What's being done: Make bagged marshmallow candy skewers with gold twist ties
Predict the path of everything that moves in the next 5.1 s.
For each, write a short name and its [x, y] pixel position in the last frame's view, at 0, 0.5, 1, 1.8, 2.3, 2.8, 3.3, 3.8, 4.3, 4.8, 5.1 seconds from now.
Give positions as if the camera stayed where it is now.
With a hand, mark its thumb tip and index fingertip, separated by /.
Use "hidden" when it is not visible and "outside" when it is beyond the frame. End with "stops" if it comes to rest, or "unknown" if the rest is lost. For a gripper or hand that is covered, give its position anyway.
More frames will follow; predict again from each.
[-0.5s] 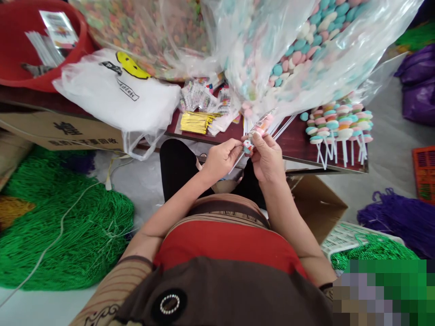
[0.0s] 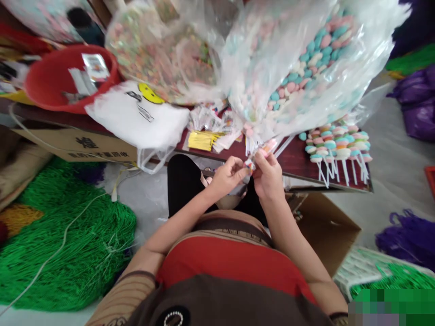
marshmallow skewer with blue bottom candy: [262, 154] [260, 156] [264, 154] [231, 153] [233, 152] [229, 152] [236, 152] [233, 147] [238, 137] [238, 136] [230, 139]
clear printed candy wrapper: [263, 152] [262, 155] [266, 153] [231, 153] [233, 152] [229, 152] [236, 153] [233, 149] [238, 138] [239, 139] [230, 139]
left hand: [250, 168]/[242, 170] [243, 171]/[243, 169] [241, 165]/[243, 166] [225, 132]/[228, 138] [238, 137]/[240, 139] [230, 136]/[228, 130] [240, 141]/[244, 146] [239, 137]/[242, 137] [251, 154]/[248, 161] unknown
right hand: [256, 151]/[258, 153] [256, 152]/[258, 153] [259, 149]/[263, 152] [242, 172]/[238, 179] [239, 166]/[240, 175] [244, 168]/[244, 170] [239, 170]/[236, 170] [241, 171]/[242, 184] [247, 171]/[241, 178] [248, 169]/[242, 177] [241, 173]/[239, 184]

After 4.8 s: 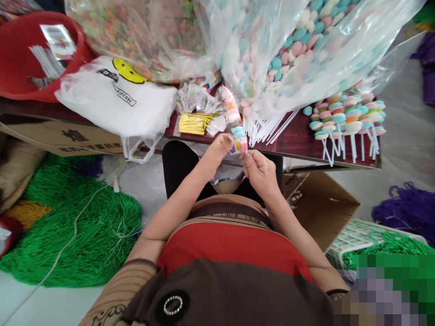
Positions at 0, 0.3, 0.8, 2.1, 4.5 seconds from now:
marshmallow skewer with blue bottom candy: [232, 115] [223, 120] [256, 142] [183, 93] [226, 103]
clear printed candy wrapper: [233, 119] [223, 120] [256, 142] [183, 91] [226, 100]
gold twist tie: hidden hidden hidden [208, 117] [224, 127]
right hand: [244, 153]/[239, 162] [237, 157]/[236, 169] [279, 155]/[257, 144] [216, 118]/[212, 122] [228, 127]/[227, 132]

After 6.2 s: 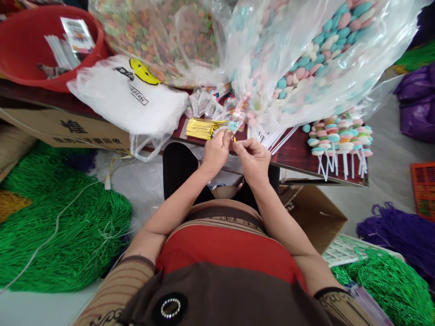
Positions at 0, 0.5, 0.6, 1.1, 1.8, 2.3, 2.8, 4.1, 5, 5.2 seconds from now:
marshmallow skewer with blue bottom candy: [238, 115] [249, 119] [251, 119] [251, 120] [275, 148] [254, 116] [253, 117] [226, 161] [255, 134] [261, 187]
clear printed candy wrapper: [239, 113] [250, 117] [252, 118] [252, 118] [277, 147] [255, 114] [254, 115] [225, 163] [255, 134] [261, 187]
gold twist tie: [232, 136] [233, 133] [233, 133] [236, 136] [246, 153] [239, 137] [238, 136] [235, 140] [249, 158] [286, 187]
left hand: [234, 132]/[227, 144] [239, 134]/[233, 145] [240, 135]/[235, 146] [237, 132]/[232, 145] [248, 152]/[240, 162] [238, 127]/[238, 146] [239, 134]/[237, 142] [234, 133]/[240, 129] [255, 146]/[241, 163] [265, 183]/[271, 180]
right hand: [233, 142]/[236, 148] [240, 141]/[241, 144] [241, 142]/[241, 145] [240, 140]/[241, 146] [248, 156]/[241, 143] [244, 136]/[243, 143] [243, 137]/[243, 143] [230, 140]/[236, 146] [251, 160]/[250, 163] [281, 177]/[271, 178]

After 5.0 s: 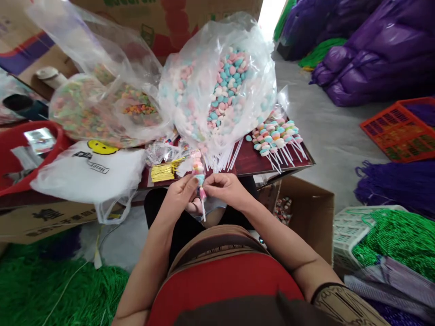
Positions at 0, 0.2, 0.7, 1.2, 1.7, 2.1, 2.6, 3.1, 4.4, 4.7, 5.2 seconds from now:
marshmallow skewer with blue bottom candy: [198, 168] [222, 207] [303, 206] hidden hidden hidden hidden hidden hidden hidden hidden
clear printed candy wrapper: [198, 168] [222, 207] [302, 205] hidden hidden hidden hidden hidden hidden hidden hidden
gold twist tie: [200, 187] [245, 197] [318, 212] hidden hidden hidden hidden hidden hidden hidden hidden
clear printed candy wrapper: hidden hidden hidden hidden hidden [180, 151] [209, 178] [212, 180] [212, 179] [212, 175] [209, 174]
left hand: [198, 178]/[199, 193] [224, 201]/[230, 196] [205, 183]/[211, 179] [190, 169]/[195, 169] [186, 145]/[183, 146] [176, 145]/[180, 145] [201, 179]/[207, 177] [210, 179]/[207, 183] [207, 175]/[206, 180] [205, 173]/[205, 177] [203, 173]/[202, 176]
right hand: [201, 189]/[205, 190] [228, 193]/[228, 195] [309, 202]/[311, 207] unknown

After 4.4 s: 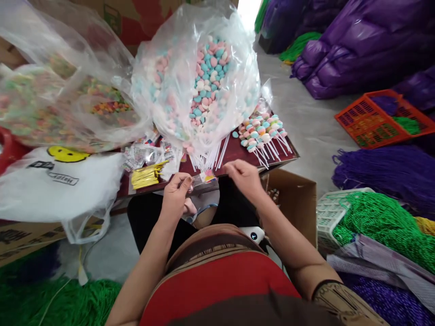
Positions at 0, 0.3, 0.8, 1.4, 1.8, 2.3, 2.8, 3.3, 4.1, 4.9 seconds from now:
clear printed candy wrapper: [199, 181] [198, 178] [195, 176] [191, 176] [185, 182] [190, 183] [193, 183] [195, 188] [177, 162] [176, 169]
marshmallow skewer with white bottom candy: hidden [266, 129] [266, 128] [253, 141] [224, 171] [227, 174] [225, 177] [215, 183] [185, 166] [176, 170]
left hand: [193, 178]/[193, 183] [191, 176]/[191, 180] [188, 176]/[189, 179] [181, 177]/[184, 178] [177, 180]/[181, 180] [182, 180]/[185, 180] [185, 181]/[188, 181] [179, 179]/[190, 179] [193, 173]/[194, 168] [188, 173]/[196, 170]
right hand: [226, 163]/[227, 171] [269, 139]/[269, 141] [271, 140]/[267, 141] [259, 159]/[257, 157] [241, 172]/[241, 173] [248, 169]/[246, 171] [246, 173]/[241, 174] [237, 178]/[235, 181] [215, 186]/[209, 183] [201, 192]/[200, 194]

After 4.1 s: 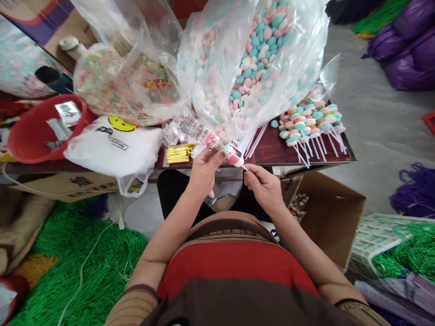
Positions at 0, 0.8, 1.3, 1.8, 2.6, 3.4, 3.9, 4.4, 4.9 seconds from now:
clear printed candy wrapper: [212, 141] [210, 148] [217, 139] [216, 143] [257, 174] [217, 150] [168, 132] [171, 131] [173, 130]
marshmallow skewer with white bottom candy: [219, 147] [211, 148] [217, 139] [216, 142] [256, 174] [216, 151] [169, 133] [172, 133] [174, 131]
left hand: [229, 153]/[227, 150] [225, 152]/[230, 152] [234, 163]/[234, 169] [215, 147]/[224, 153] [251, 197]/[250, 208] [211, 164]/[210, 172] [172, 136]/[179, 144] [176, 139]/[182, 144] [178, 140]/[184, 144]
right hand: [245, 172]/[239, 169] [232, 175]/[228, 178] [234, 174]/[233, 153] [230, 178]/[222, 161] [259, 178]/[243, 166] [206, 153]/[210, 152] [201, 142]/[203, 144] [204, 136]/[202, 137] [201, 138]/[202, 139]

